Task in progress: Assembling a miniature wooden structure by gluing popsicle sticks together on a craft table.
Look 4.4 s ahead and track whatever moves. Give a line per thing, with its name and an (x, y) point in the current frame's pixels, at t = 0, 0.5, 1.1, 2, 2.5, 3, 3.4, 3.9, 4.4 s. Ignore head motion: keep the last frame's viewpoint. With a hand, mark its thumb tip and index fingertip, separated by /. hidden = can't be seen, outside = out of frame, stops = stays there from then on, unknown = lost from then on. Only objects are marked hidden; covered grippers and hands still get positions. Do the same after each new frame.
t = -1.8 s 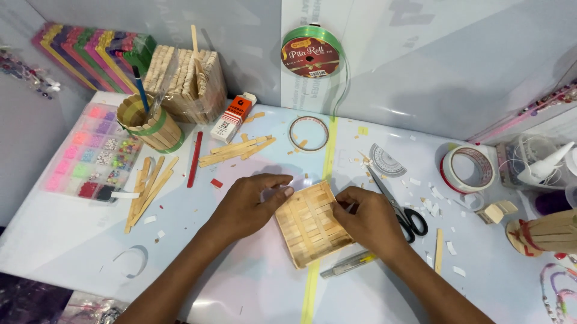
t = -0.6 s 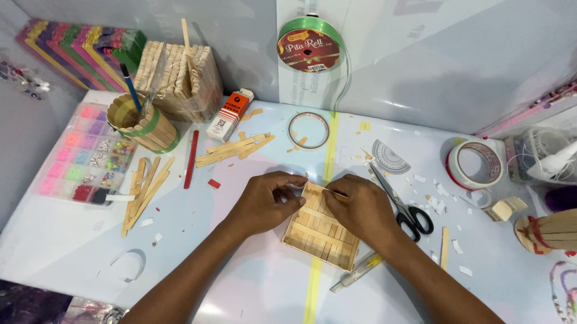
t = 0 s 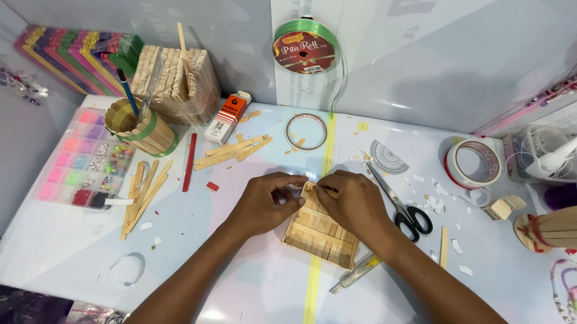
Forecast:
left hand: (299, 202)/(306, 181) (297, 185)/(310, 180) (302, 176)/(307, 179) (298, 201)/(308, 184) (298, 200)/(311, 182) (298, 204)/(310, 182) (292, 210)/(308, 181) stops
right hand: (319, 187)/(317, 187) (320, 187)/(317, 187) (320, 188)/(317, 188) (319, 188)/(317, 188) (319, 188)/(316, 188) (320, 190)/(317, 189) (319, 190)/(316, 189) (331, 193)/(328, 185) (352, 195)/(353, 180)

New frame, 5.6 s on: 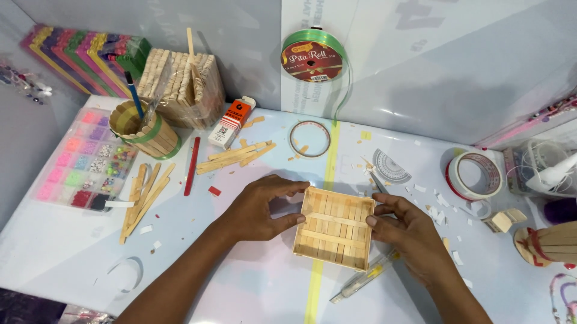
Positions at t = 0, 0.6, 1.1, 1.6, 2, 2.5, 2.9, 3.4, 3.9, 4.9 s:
right hand: (370, 220)/(372, 199) (376, 223)/(383, 194) (371, 220)/(374, 196) (366, 214)/(378, 190) (316, 201)/(315, 192) (309, 198)/(313, 195) (310, 197)/(312, 194) (312, 196)/(311, 193) (307, 195)/(307, 193) (320, 194)/(319, 191)

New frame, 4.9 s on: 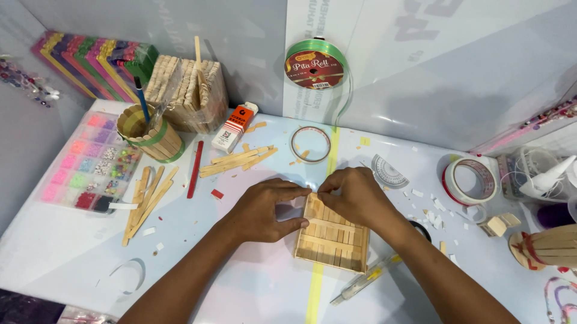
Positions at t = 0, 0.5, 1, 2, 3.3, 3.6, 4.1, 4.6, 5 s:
thin, nearly empty tape roll: (310, 144) (310, 144) (310, 144) (310, 144) (346, 151) stops
small popsicle stick offcut: (305, 155) (305, 155) (305, 155) (305, 155) (305, 155) (302, 159) (309, 157) (316, 195) (317, 196)
right hand: (321, 197)/(320, 194) (320, 196)/(320, 198) (321, 196)/(320, 197) (336, 189)/(332, 182) (337, 164)/(345, 165) (311, 162)/(299, 154) (320, 160)/(319, 158) (323, 200)/(320, 197) (328, 196)/(320, 196)

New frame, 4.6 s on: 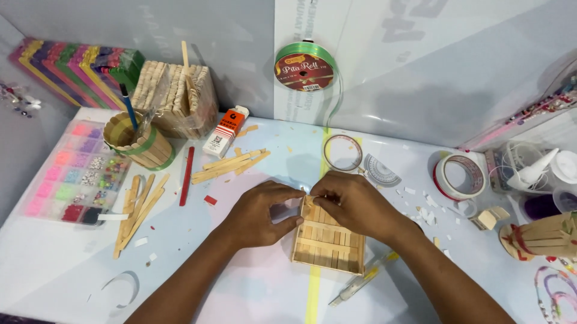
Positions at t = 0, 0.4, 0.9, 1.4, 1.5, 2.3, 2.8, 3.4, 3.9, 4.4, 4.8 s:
small popsicle stick offcut: (311, 197) (312, 198) (302, 183) (306, 176) (311, 178) (312, 201) (308, 201) hidden hidden hidden hidden
left hand: (296, 219)/(306, 195) (295, 218)/(304, 195) (298, 205)/(299, 174) (278, 190)/(283, 186) (276, 192)/(280, 188) (282, 196)/(290, 190) (282, 199)/(288, 186) (299, 221)/(307, 192) (302, 221)/(306, 195) stops
right hand: (318, 203)/(315, 199) (323, 198)/(316, 198) (307, 180)/(301, 172) (316, 170)/(308, 164) (320, 173)/(313, 167) (323, 206)/(313, 198) (318, 206)/(310, 199) (309, 207)/(304, 202) (308, 204)/(305, 202) stops

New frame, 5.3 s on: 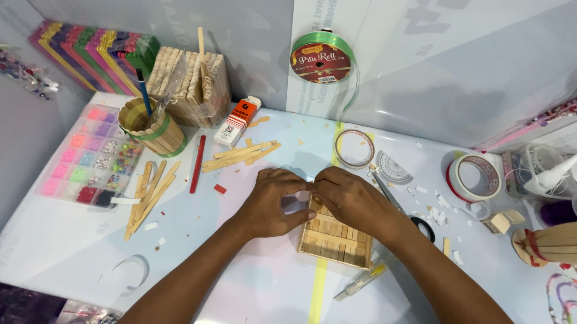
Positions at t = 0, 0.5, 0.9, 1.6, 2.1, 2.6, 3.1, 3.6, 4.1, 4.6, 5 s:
left hand: (310, 213)/(316, 189) (309, 214)/(315, 190) (310, 215)/(316, 189) (311, 214)/(316, 189) (309, 214)/(314, 186) (309, 215)/(315, 172) (307, 205)/(315, 171) (307, 199)/(316, 176) (308, 205)/(317, 174) stops

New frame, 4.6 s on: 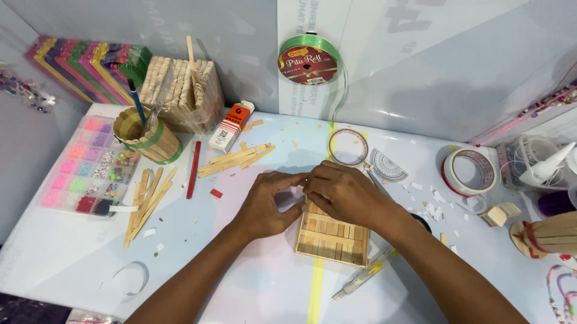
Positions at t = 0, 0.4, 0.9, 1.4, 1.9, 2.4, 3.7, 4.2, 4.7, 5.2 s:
square popsicle stick tray: (333, 228) (332, 227) (332, 226) (333, 227) (332, 227) (332, 227) (300, 234) stops
left hand: (302, 205)/(310, 174) (304, 206)/(311, 173) (303, 207)/(306, 164) (303, 202)/(308, 166) (304, 201)/(308, 168) (303, 202)/(307, 167) (295, 199)/(307, 184) (299, 195)/(306, 185) (302, 192)/(309, 186) (300, 192)/(302, 188)
right hand: (311, 193)/(311, 195) (313, 196)/(312, 197) (311, 196)/(311, 198) (311, 195)/(312, 198) (311, 196)/(310, 197) (312, 194)/(308, 194) (312, 207)/(316, 196) (313, 206)/(312, 197) (309, 204)/(314, 199) (308, 197)/(314, 192)

